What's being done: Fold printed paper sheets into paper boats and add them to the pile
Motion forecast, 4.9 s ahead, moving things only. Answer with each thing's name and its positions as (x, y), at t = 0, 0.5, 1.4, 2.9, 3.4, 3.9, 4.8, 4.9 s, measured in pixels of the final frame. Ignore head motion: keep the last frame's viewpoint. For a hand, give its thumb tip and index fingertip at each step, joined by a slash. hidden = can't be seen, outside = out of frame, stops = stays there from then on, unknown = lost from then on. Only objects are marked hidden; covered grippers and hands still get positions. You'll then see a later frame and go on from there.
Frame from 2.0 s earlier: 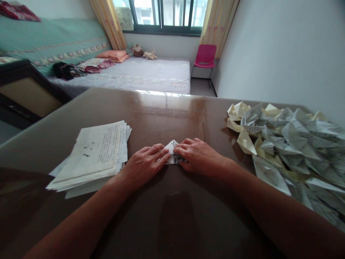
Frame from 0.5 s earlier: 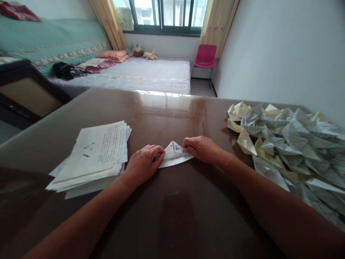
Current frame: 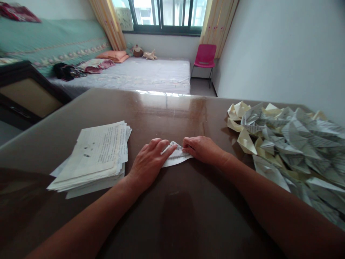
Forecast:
folded white printed paper: (175, 155) (177, 154) (177, 154) (175, 154) (174, 155) (173, 152) (171, 145) (172, 145)
left hand: (167, 156)/(175, 147) (171, 162)/(182, 154) (169, 162)/(182, 154) (167, 164)/(175, 155) (161, 162)/(165, 162) (163, 157)/(166, 151) (164, 153)/(165, 142) (164, 155)/(168, 150)
right hand: (184, 149)/(186, 149) (198, 157)/(194, 158) (191, 149)/(191, 150) (184, 154)/(187, 154) (182, 148)/(185, 145) (180, 152)/(179, 142) (180, 147)/(179, 145) (180, 149)/(178, 147)

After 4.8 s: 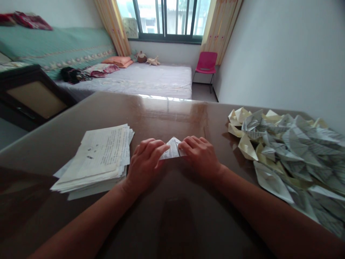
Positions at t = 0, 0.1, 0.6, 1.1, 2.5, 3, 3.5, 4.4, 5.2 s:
left hand: (166, 156)/(167, 146) (166, 158)/(170, 153) (162, 158)/(164, 160) (162, 150)/(157, 155) (176, 165)/(180, 154) (174, 162)/(177, 155) (175, 163)/(176, 158) (173, 164)/(178, 158) (174, 161)/(178, 149)
right hand: (182, 151)/(181, 149) (181, 153)/(180, 151) (188, 155)/(186, 158) (187, 150)/(189, 153) (187, 156)/(184, 157) (189, 152)/(191, 149) (186, 152)/(186, 153) (184, 156)/(184, 156) (181, 154)/(184, 154)

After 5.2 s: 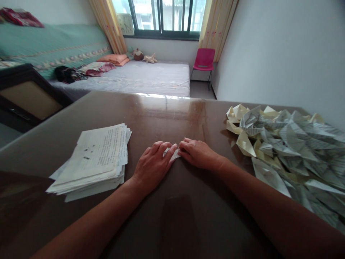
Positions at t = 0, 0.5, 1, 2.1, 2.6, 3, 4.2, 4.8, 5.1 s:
folded white printed paper: (173, 154) (171, 152) (170, 154) (169, 155) (165, 158) (165, 159) (171, 150) (169, 145) (174, 150)
left hand: (172, 160)/(176, 148) (172, 164)/(177, 157) (168, 155)/(172, 144) (168, 154)/(170, 146) (169, 155)/(168, 144) (170, 155)/(169, 145) (171, 162)/(176, 156) (165, 147)/(158, 143) (168, 156)/(169, 144)
right hand: (179, 152)/(182, 153) (180, 154)/(183, 153) (180, 154)/(180, 154) (180, 152)/(180, 148) (180, 153)/(178, 151) (176, 155)/(176, 157) (176, 159)/(182, 165) (180, 145)/(179, 135) (182, 154)/(179, 141)

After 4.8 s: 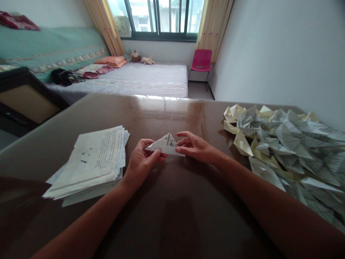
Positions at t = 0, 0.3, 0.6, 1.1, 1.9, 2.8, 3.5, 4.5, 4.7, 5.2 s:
folded white printed paper: (167, 146) (172, 151) (173, 155) (172, 155) (173, 159) (174, 163) (175, 167) (169, 168) stops
left hand: (163, 149)/(156, 145) (166, 157)/(166, 145) (174, 165)/(176, 163) (174, 163)/(177, 155) (173, 165)/(173, 165) (175, 170)/(179, 166) (175, 168)/(174, 167) (177, 170)/(171, 160) (177, 170)/(170, 162) (173, 166)/(170, 162)
right hand: (178, 147)/(177, 136) (180, 155)/(177, 142) (181, 149)/(179, 150) (184, 161)/(183, 159) (183, 155)/(190, 162) (183, 164)/(184, 164) (183, 166)/(184, 167) (182, 164)/(183, 161) (182, 167)/(181, 160) (182, 160)/(182, 163)

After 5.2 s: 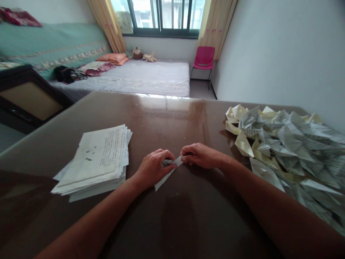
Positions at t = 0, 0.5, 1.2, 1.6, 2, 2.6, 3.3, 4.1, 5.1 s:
folded white printed paper: (169, 166) (167, 165) (172, 152) (173, 151) (173, 151) (171, 147) (173, 156) (174, 157) (175, 158)
left hand: (174, 165)/(172, 162) (173, 161)/(170, 161) (170, 156)/(171, 151) (174, 161)/(175, 154) (174, 160)/(174, 156) (168, 155)/(172, 148) (170, 155)/(170, 149) (164, 161)/(169, 158) (171, 161)/(176, 149)
right hand: (183, 160)/(184, 162) (180, 152)/(180, 152) (184, 147)/(187, 152) (182, 148)/(188, 155) (180, 149)/(191, 158) (179, 143)/(185, 153) (176, 155)/(176, 151) (186, 157)/(180, 156) (181, 155)/(179, 156)

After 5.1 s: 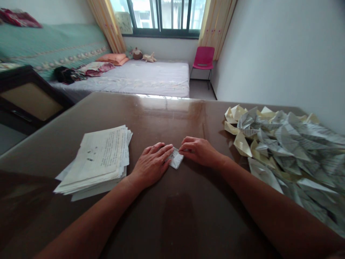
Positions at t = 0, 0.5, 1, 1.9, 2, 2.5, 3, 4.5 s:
left hand: (170, 161)/(176, 150) (169, 163)/(170, 151) (168, 165)/(174, 159) (167, 158)/(166, 158) (167, 156)/(165, 157) (166, 151)/(161, 154) (174, 168)/(178, 155) (168, 155)/(166, 153)
right hand: (181, 155)/(179, 156) (181, 156)/(177, 155) (181, 156)/(179, 156) (182, 154)/(181, 155) (181, 152)/(181, 153) (178, 151)/(183, 152) (178, 150)/(183, 152) (174, 152)/(176, 145)

